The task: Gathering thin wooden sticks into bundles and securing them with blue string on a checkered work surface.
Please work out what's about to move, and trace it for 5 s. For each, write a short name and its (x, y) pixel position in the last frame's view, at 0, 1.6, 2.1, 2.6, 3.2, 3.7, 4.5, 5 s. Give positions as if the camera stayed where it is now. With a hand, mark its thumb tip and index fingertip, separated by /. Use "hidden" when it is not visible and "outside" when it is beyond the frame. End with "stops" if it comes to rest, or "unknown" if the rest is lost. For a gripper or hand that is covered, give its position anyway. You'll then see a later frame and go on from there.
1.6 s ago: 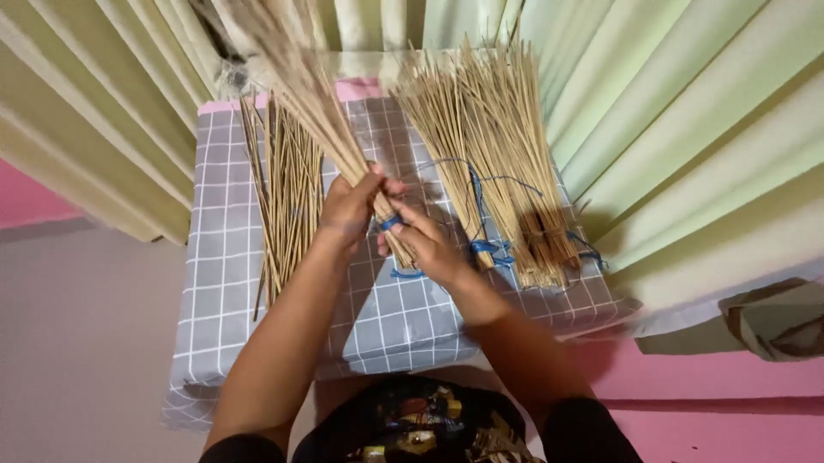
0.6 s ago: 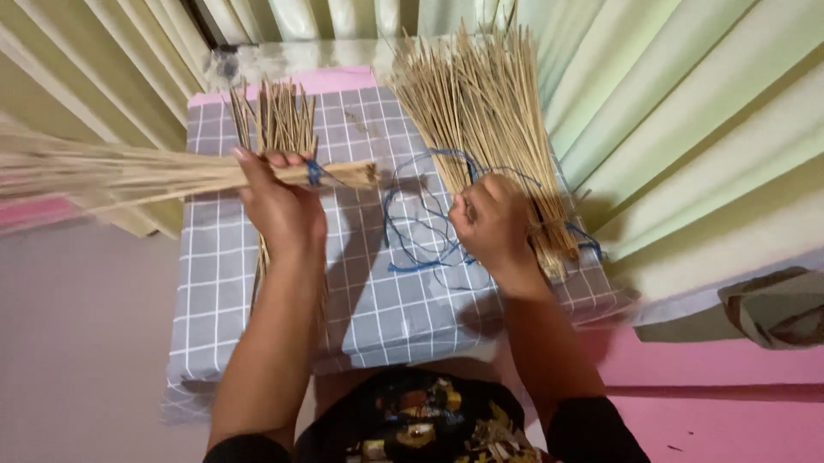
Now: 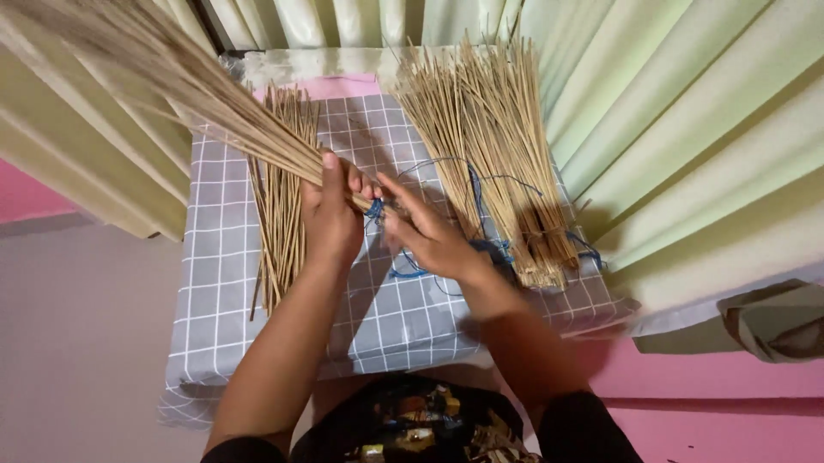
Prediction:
bundle of thin wooden sticks: (225, 109) (105, 183) (237, 145) (279, 161) (320, 169) (368, 156) (403, 153) (420, 155)
blue string: (375, 210) (666, 116) (507, 169) (375, 213) hidden hidden hidden hidden
thin wooden stick: hidden hidden hidden hidden hidden hidden (363, 131) (338, 142)
left hand: (321, 158)/(345, 174) (110, 163)/(139, 178) (263, 147)/(281, 180) (306, 186)/(318, 228) (348, 206)/(335, 236) (376, 199)/(391, 218) (396, 215)/(406, 224) (329, 209)/(334, 219)
right hand: (394, 228)/(385, 179) (714, 52)/(713, 41) unknown

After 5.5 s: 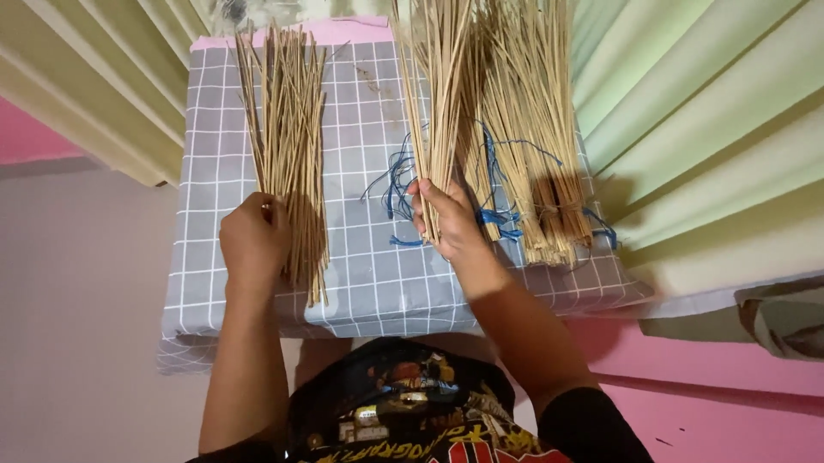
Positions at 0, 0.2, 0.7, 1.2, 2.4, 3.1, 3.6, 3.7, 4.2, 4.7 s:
bundle of thin wooden sticks: (438, 109) (431, 111) (430, 114) (408, 118) (412, 120) (433, 120) (420, 118) (418, 119) (423, 123) (413, 119)
left hand: (275, 204)/(275, 207) (267, 205)/(268, 206) (267, 207)/(265, 206) (409, 230)/(405, 212) (384, 231)/(396, 228) (303, 214)/(290, 215) (382, 236)/(392, 234) (368, 234)/(379, 233) (301, 225)/(293, 228) (382, 232)/(395, 232)
right hand: (420, 174)/(412, 185) (415, 177)/(406, 188) (413, 180)/(406, 188) (399, 196)/(405, 193) (395, 202)/(402, 196) (401, 196)/(403, 190) (395, 202)/(397, 197) (401, 197)/(402, 197) (404, 194)/(405, 195) (396, 201)/(400, 201)

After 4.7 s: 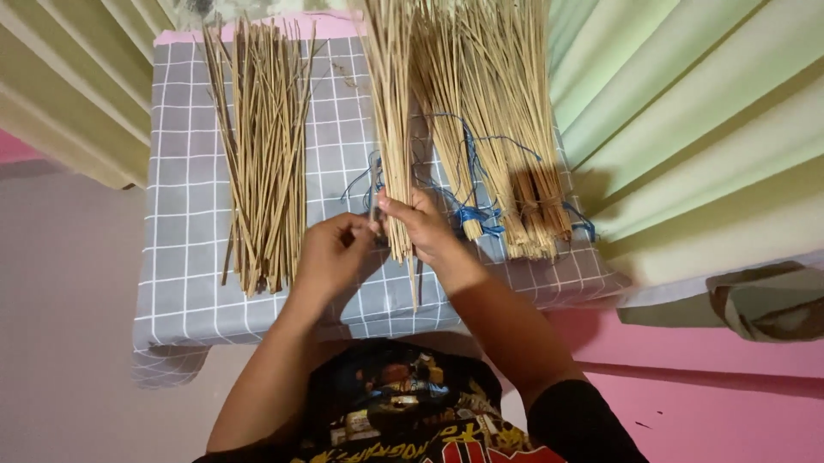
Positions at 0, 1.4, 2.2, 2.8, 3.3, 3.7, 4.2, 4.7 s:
bundle of thin wooden sticks: (393, 116) (424, 121) (421, 118) (394, 120) (426, 120) stops
left hand: (364, 233)/(378, 232) (258, 220)/(269, 230) (261, 235)/(255, 245) (375, 237)/(385, 237) (267, 216)/(267, 215) (271, 230)/(266, 234) (385, 254)/(379, 250) (315, 225)/(320, 233)
right hand: (377, 200)/(381, 200) (396, 185)/(398, 186) (393, 190)/(392, 188) (377, 204)/(379, 201) (395, 187)/(398, 189) stops

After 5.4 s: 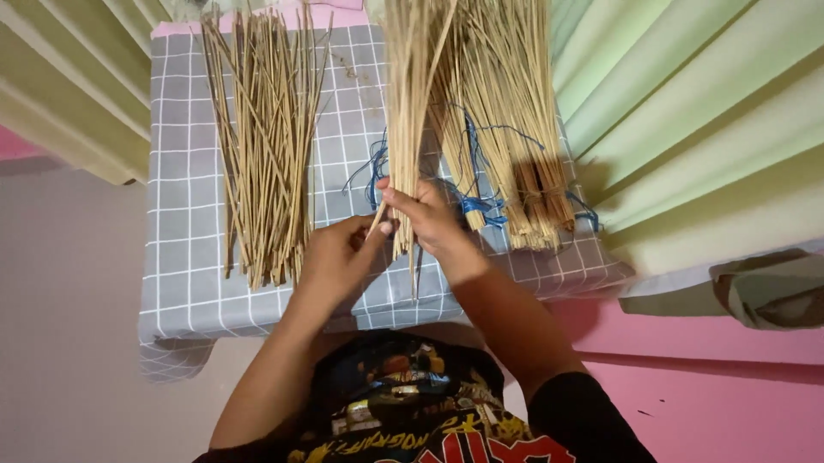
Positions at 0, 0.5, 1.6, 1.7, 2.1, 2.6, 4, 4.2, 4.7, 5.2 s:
bundle of thin wooden sticks: (407, 113) (426, 115) (463, 120) (461, 121) (435, 109) (477, 104) (428, 119) (400, 117) (428, 115) (424, 118)
long thin wooden stick: hidden hidden (408, 239) (385, 251) (294, 289) hidden hidden hidden hidden hidden
left hand: (390, 230)/(385, 229) (274, 219)/(272, 232) (319, 374)/(299, 392) (253, 393)/(263, 398) (107, 429)/(109, 447) (13, 396)/(5, 362) (302, 236)/(292, 230) (398, 232)/(387, 222) (341, 213)/(348, 213) (299, 216)/(293, 217)
right hand: (383, 189)/(380, 182) (399, 180)/(397, 176) (423, 163)/(423, 177) (421, 162)/(424, 183) (428, 158)/(414, 179) (459, 151)/(442, 169) (410, 170)/(403, 183) (387, 184)/(387, 194) (401, 170)/(404, 182) (395, 179)/(402, 189)

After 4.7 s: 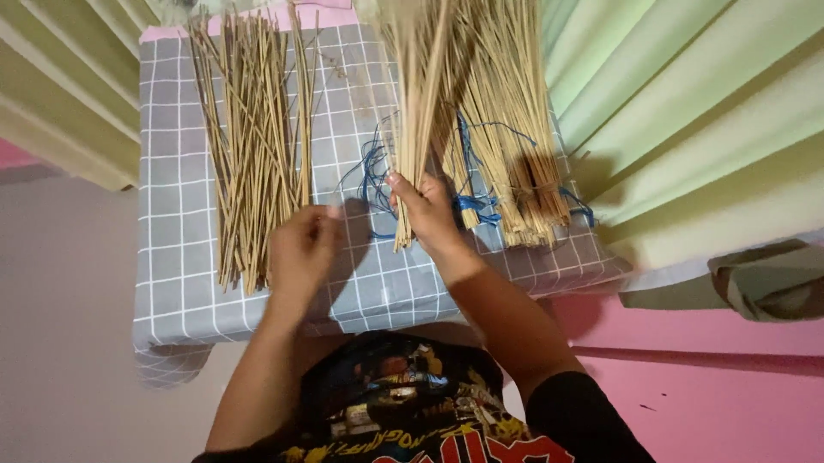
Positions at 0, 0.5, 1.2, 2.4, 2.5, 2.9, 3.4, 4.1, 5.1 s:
bundle of thin wooden sticks: (416, 113) (410, 116) (408, 111) (409, 117) (408, 115) (388, 118) (431, 115) (395, 118) (391, 120)
thin wooden stick: hidden hidden hidden hidden hidden hidden (446, 148) (430, 125) hidden
left hand: (329, 214)/(337, 215) (287, 219)/(282, 220) (299, 215)/(304, 220) (283, 216)/(272, 219) (301, 214)/(292, 217) (381, 240)/(381, 248) (303, 216)/(309, 226) (349, 238)/(353, 235) (349, 240)/(352, 238)
right hand: (390, 169)/(393, 181) (383, 179)/(391, 189) (376, 184)/(382, 205) (379, 179)/(383, 187) (377, 184)/(380, 191) (368, 197)/(371, 200) (385, 186)/(390, 200) (370, 201)/(373, 207) (367, 201)/(366, 198)

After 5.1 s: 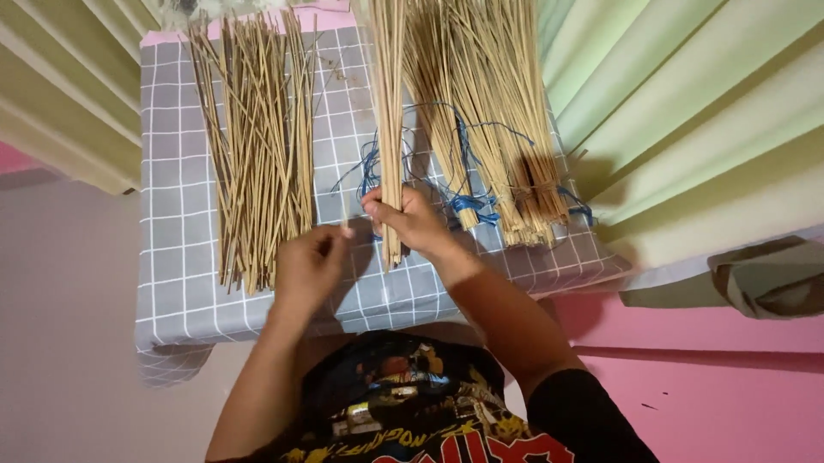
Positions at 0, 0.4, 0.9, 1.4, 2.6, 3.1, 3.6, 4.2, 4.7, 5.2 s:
bundle of thin wooden sticks: (390, 122) (403, 123) (392, 122) (409, 118) (414, 117) (394, 118) (416, 119) (388, 119) (407, 115) (397, 113)
left hand: (350, 242)/(353, 240) (282, 222)/(274, 220) (370, 239)/(372, 241) (281, 221)/(278, 225) (274, 229)/(272, 239) (375, 244)/(375, 243) (275, 217)/(275, 222) (373, 252)/(377, 250) (280, 226)/(277, 228) (329, 211)/(340, 202)
right hand: (367, 203)/(367, 200) (374, 193)/(372, 196) (371, 197)/(364, 187) (378, 195)/(370, 180) (375, 192)/(373, 196) (370, 197)/(365, 193) (383, 188)/(375, 182) (366, 207)/(365, 203) (377, 194)/(375, 193) (372, 195)/(370, 197)

